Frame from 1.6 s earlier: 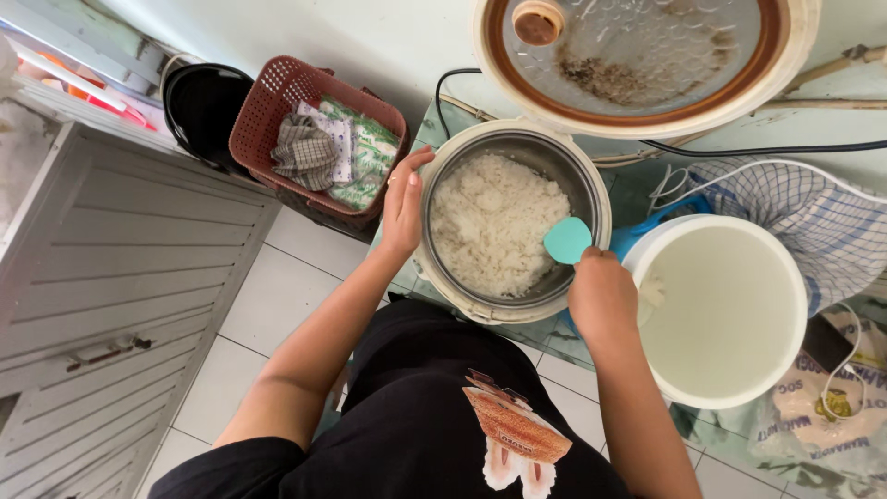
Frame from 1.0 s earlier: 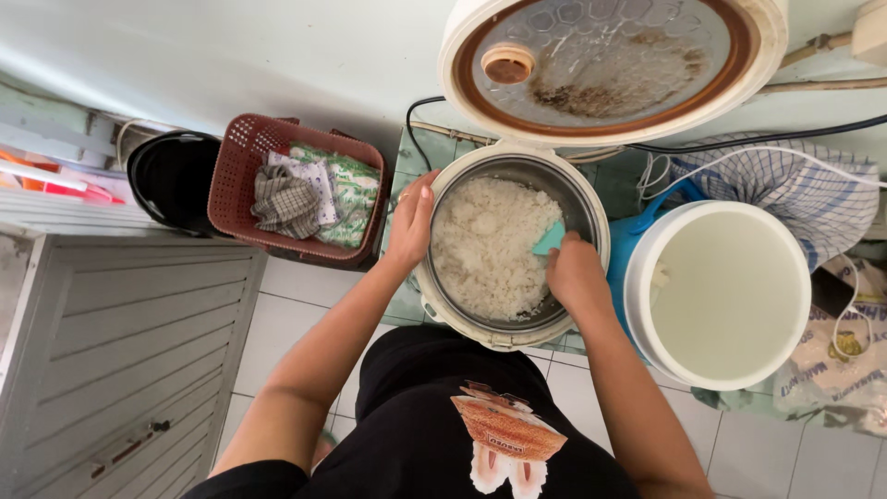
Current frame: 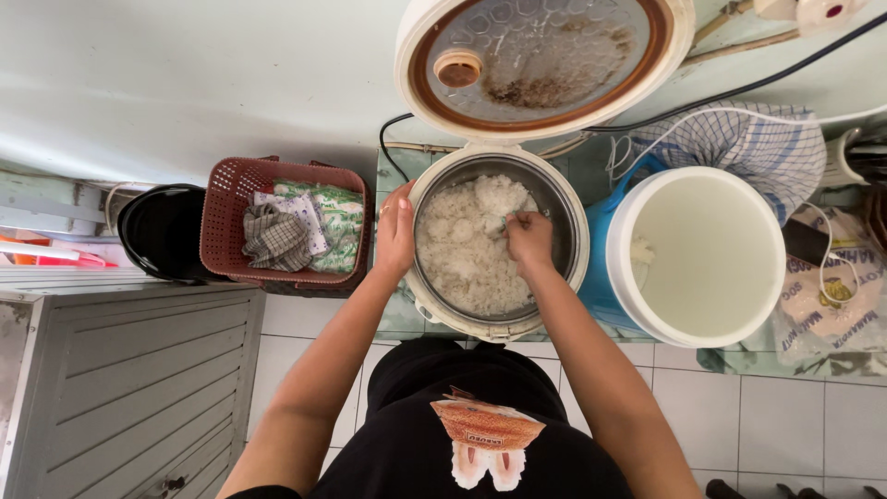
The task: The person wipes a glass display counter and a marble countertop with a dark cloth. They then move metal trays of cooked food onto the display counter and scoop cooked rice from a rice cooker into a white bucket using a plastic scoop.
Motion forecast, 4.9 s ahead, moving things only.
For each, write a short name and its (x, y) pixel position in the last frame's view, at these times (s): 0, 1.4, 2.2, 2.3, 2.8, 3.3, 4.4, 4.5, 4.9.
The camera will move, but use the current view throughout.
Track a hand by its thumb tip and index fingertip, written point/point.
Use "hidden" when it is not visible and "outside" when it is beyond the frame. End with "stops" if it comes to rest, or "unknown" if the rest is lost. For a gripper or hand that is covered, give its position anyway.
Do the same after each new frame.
teal plastic rice scoop: (510, 220) (778, 265) (674, 247) (673, 265) (675, 245) (655, 299) (629, 273) stops
left hand: (403, 199)/(414, 183) (544, 242)/(542, 213) (654, 302)/(680, 266) (658, 303)/(686, 270) (655, 303)/(685, 287) (658, 303)/(689, 289) (587, 289)/(612, 271) (583, 287)/(604, 269) (576, 284)/(599, 266)
right hand: (507, 217)/(507, 219) (787, 293)/(796, 263) (700, 262)/(691, 255) (704, 271)/(690, 262) (701, 266)/(689, 254) (673, 287)/(669, 285) (645, 266)/(642, 260) (647, 267)/(645, 260) (645, 259)/(640, 257)

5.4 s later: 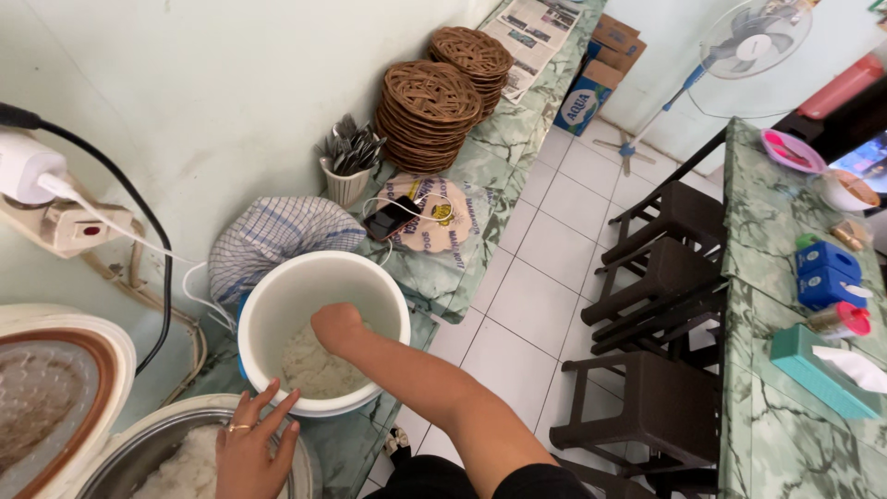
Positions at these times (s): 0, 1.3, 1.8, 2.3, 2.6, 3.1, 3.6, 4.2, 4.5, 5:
teal plastic rice scoop: hidden (340, 333) (328, 314) (246, 398) (223, 453) (220, 445) (208, 457) (177, 480) (177, 490) (198, 479)
left hand: (296, 428)/(297, 394) (301, 434)/(296, 400) (300, 427)/(299, 397) outside outside outside outside outside outside outside
right hand: (329, 331)/(329, 330) (337, 315)/(335, 316) (337, 294)/(329, 300) (285, 396)/(267, 369) (251, 445)/(243, 440) (243, 455)/(234, 437) (215, 458)/(209, 437) (191, 481)/(190, 467) (194, 492)/(195, 476) (223, 478)/(226, 463)

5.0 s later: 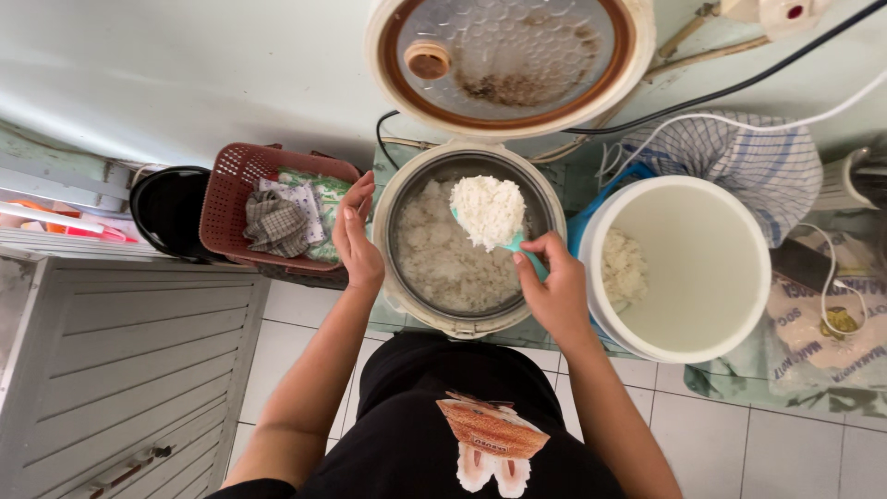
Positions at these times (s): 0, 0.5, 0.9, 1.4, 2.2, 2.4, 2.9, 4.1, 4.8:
teal plastic rice scoop: (509, 236) (722, 267) (663, 248) (626, 273) (643, 242) (646, 238) (642, 243) (498, 227) (459, 212)
left hand: (347, 208)/(370, 187) (446, 231)/(469, 218) (478, 237)/(498, 227) (499, 243)/(514, 235) (530, 243)/(549, 243) (520, 244)/(539, 244) (507, 247)/(526, 248) (380, 211)/(384, 192) (387, 195)/(396, 207)
right hand: (518, 256)/(527, 251) (728, 296)/(740, 287) (687, 268)/(690, 250) (655, 280)/(641, 266) (670, 250)/(655, 244) (679, 254)/(665, 240) (677, 250)/(661, 239) (519, 235)/(525, 225) (476, 213)/(474, 201)

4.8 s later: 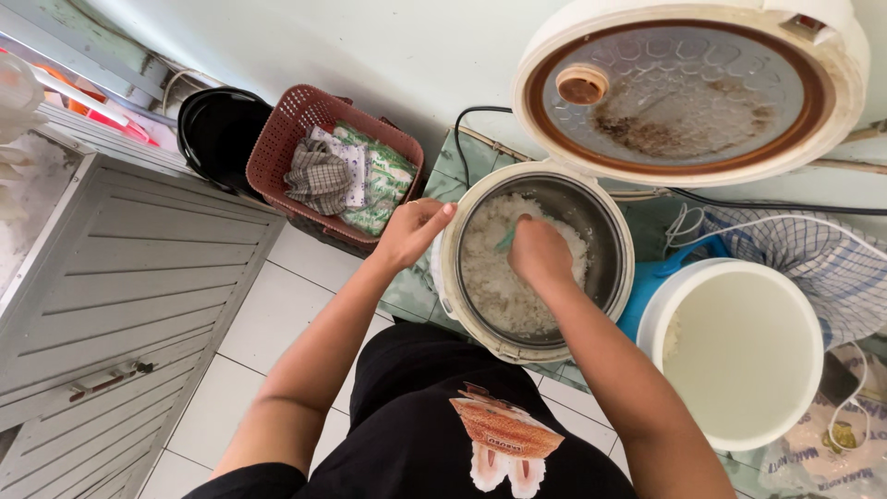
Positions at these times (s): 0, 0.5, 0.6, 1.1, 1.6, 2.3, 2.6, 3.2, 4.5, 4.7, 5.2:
teal plastic rice scoop: (507, 240) (511, 233) (510, 229) (509, 227) (517, 240) (561, 289) (569, 302) (572, 310) stops
left hand: (451, 207)/(449, 218) (457, 201)/(455, 206) (460, 203)/(458, 204) (460, 198)/(454, 205) (443, 205)/(452, 200) (459, 233)/(480, 228) (473, 243)/(493, 240) (483, 247)/(501, 248) (490, 251)/(507, 252) stops
right hand: (525, 246)/(525, 233) (510, 237)/(522, 230) (510, 235)/(523, 229) (510, 240)/(521, 237) (519, 256)/(528, 251) (565, 308)/(573, 300) (572, 322)/(579, 314) (576, 330)/(584, 323) stops

